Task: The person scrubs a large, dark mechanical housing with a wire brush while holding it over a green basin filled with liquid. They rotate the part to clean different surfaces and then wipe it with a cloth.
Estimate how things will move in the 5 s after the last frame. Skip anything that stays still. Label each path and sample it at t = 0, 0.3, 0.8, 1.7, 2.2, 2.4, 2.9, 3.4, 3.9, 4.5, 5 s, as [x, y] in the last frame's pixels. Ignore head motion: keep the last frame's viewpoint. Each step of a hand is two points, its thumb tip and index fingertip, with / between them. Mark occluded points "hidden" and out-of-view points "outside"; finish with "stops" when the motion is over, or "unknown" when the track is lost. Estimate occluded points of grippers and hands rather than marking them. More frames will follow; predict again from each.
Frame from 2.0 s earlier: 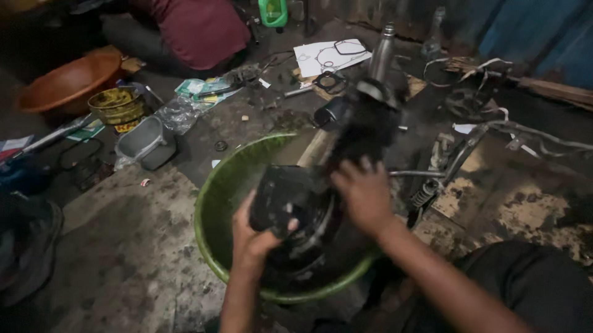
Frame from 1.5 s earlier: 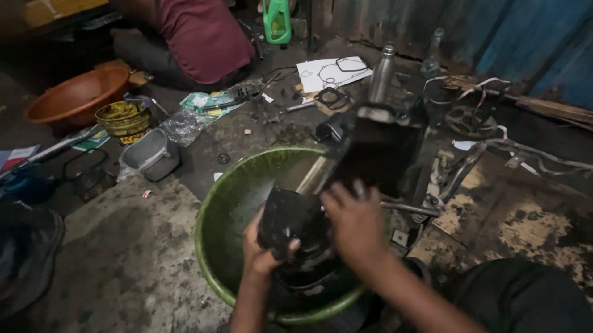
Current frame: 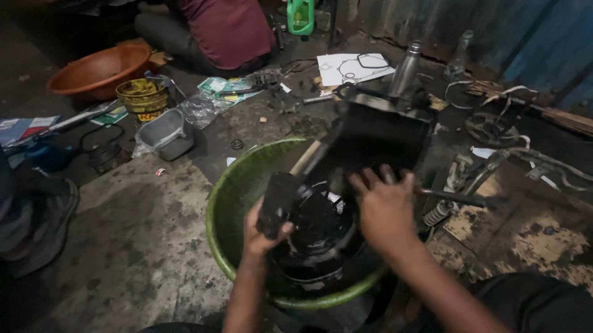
black engine fan housing: [341, 180] [344, 194] [346, 186] [317, 167] [317, 161] [332, 171] [339, 185] [336, 183] [333, 195] [330, 193] [309, 168]
cleaning brush: [387, 185] [388, 179] [386, 181] [438, 206] [389, 188] [371, 183] [368, 193] [363, 178] [362, 196] [353, 199] [391, 212]
left hand: [290, 226]/[281, 191] [301, 234]/[293, 190] [304, 237]/[292, 192] [261, 217]/[257, 185] [262, 218]/[253, 188] [281, 222]/[270, 188] [297, 233]/[279, 185] [291, 232]/[269, 185] [281, 234]/[275, 191] [290, 234]/[275, 191] [249, 227]/[234, 202]
right hand: [360, 203]/[352, 175] [354, 198]/[349, 177] [335, 205]/[325, 189] [423, 211]/[427, 185] [382, 201]/[390, 168] [377, 212]/[371, 171] [381, 208]/[359, 172] [377, 200]/[360, 166] [357, 208]/[357, 198] [358, 214]/[338, 190] [389, 224]/[380, 187]

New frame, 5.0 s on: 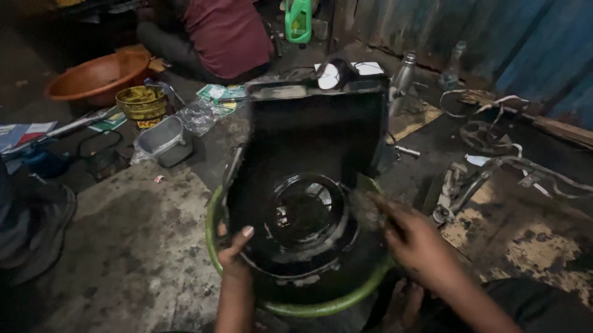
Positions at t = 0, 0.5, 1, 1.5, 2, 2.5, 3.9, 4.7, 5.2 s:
black engine fan housing: [308, 176] [288, 169] [323, 177] [315, 166] [325, 182] [329, 180] [312, 170] [308, 169] [301, 165]
cleaning brush: [387, 218] [373, 220] [323, 264] [341, 247] [375, 252] [327, 258] [330, 261] [310, 233] [367, 223]
left hand: [248, 232]/[234, 208] [245, 224]/[237, 192] [277, 232]/[261, 197] [268, 225]/[254, 196] [284, 232]/[276, 194] [287, 221]/[276, 194] [278, 211]/[272, 196] [276, 210]/[270, 198] [261, 213]/[249, 191]
right hand: [385, 231]/[377, 194] [385, 239]/[374, 204] [323, 288]/[320, 279] [337, 269]/[323, 253] [376, 280]/[373, 278] [333, 277]/[326, 267] [337, 272]/[308, 246] [321, 256]/[298, 232] [378, 234]/[354, 210]

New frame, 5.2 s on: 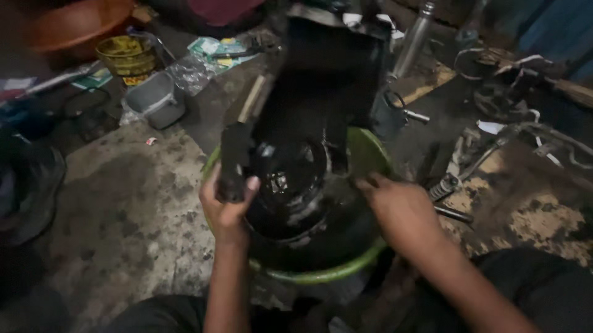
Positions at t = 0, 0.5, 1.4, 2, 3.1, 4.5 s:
black engine fan housing: [298, 125] [300, 132] [308, 142] [324, 145] [120, 109] [227, 110]
cleaning brush: [369, 190] [330, 223] [336, 193] [361, 166] [333, 167] [312, 124]
left hand: [253, 179]/[239, 154] [260, 184]/[239, 150] [277, 189]/[251, 153] [289, 196]/[263, 162] [150, 195]/[141, 154] [217, 182]/[185, 147]
right hand: [380, 202]/[355, 176] [341, 244]/[340, 241] [341, 211]/[347, 203] [364, 186]/[365, 173] [327, 181]/[326, 172] [317, 137]/[286, 110]

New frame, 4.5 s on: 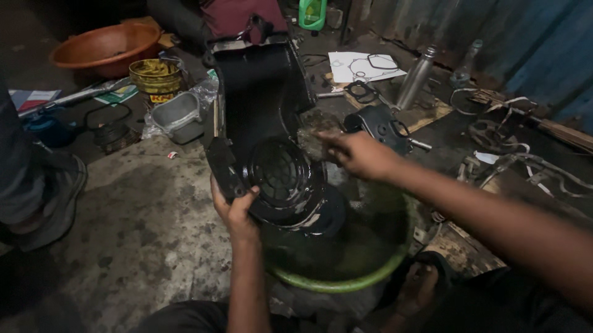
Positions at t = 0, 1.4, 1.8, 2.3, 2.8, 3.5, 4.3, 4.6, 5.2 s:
black engine fan housing: [267, 130] [285, 133] [300, 135] [302, 134] [314, 145] [402, 135] [300, 154] [285, 151] [251, 143]
cleaning brush: [335, 145] [296, 207] [329, 210] [320, 218] [327, 212] [431, 191] [423, 189] [415, 189] [408, 197]
left hand: [254, 191]/[227, 160] [256, 200]/[236, 166] [266, 197]/[237, 163] [275, 190]/[242, 160] [290, 199]/[262, 156] [357, 181]/[367, 111] [290, 200]/[254, 155] [283, 200]/[243, 166] [221, 212]/[225, 206]
right hand: [339, 156]/[313, 132] [318, 220]/[282, 200] [342, 212]/[344, 214] [331, 225]/[300, 215] [351, 237]/[318, 201] [427, 191]/[431, 160] [420, 191]/[425, 163] [410, 197]/[413, 167] [400, 204]/[404, 174]

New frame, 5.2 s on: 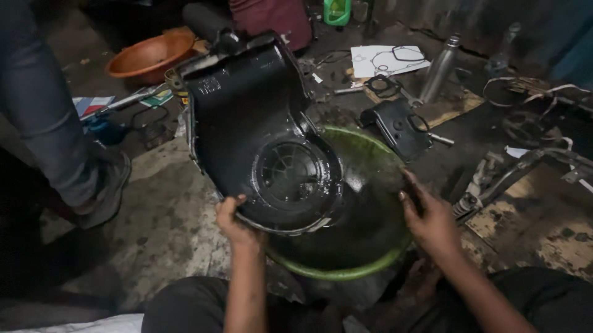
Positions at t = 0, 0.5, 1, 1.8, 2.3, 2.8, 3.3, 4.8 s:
black engine fan housing: [261, 139] [271, 132] [318, 134] [338, 150] [372, 157] [361, 168] [329, 160] [336, 179]
cleaning brush: [408, 190] [352, 221] [364, 225] [340, 210] [330, 216] [386, 214] [442, 176] [298, 188]
left hand: [234, 199]/[238, 194] [249, 203]/[219, 177] [284, 200]/[258, 165] [281, 194]/[287, 182] [292, 192]/[313, 199] [289, 191]/[297, 183] [269, 189]/[285, 181] [271, 193]/[291, 188]
right hand: [400, 196]/[404, 167] [370, 241]/[340, 211] [383, 257]/[348, 226] [350, 230]/[329, 196] [343, 231]/[321, 203] [418, 252]/[383, 201] [436, 188]/[445, 156] [309, 205]/[292, 184]

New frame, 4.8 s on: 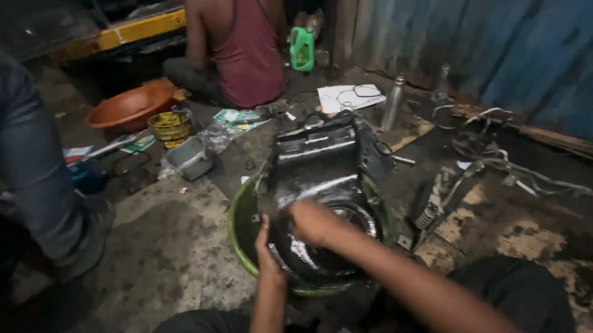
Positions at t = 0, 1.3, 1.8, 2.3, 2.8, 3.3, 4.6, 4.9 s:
black engine fan housing: [320, 199] [352, 218] [346, 215] [349, 212] [342, 213] [352, 217] [324, 201] [291, 199]
cleaning brush: [287, 211] [323, 187] [338, 186] [329, 223] [342, 191] [379, 153] [370, 132] [392, 138]
left hand: [263, 217]/[280, 211] [293, 214]/[311, 216] [291, 214]/[313, 214] [297, 216]/[317, 214] [292, 217]/[313, 217] [310, 229]/[316, 219] [282, 230]/[268, 193] [251, 232]/[242, 203]
right hand: [298, 225]/[281, 208] [317, 184]/[314, 170] [332, 194]/[328, 174] [333, 214]/[329, 200] [347, 202]/[345, 198] [376, 166]/[395, 133] [390, 162]/[370, 120] [410, 167]/[395, 135]

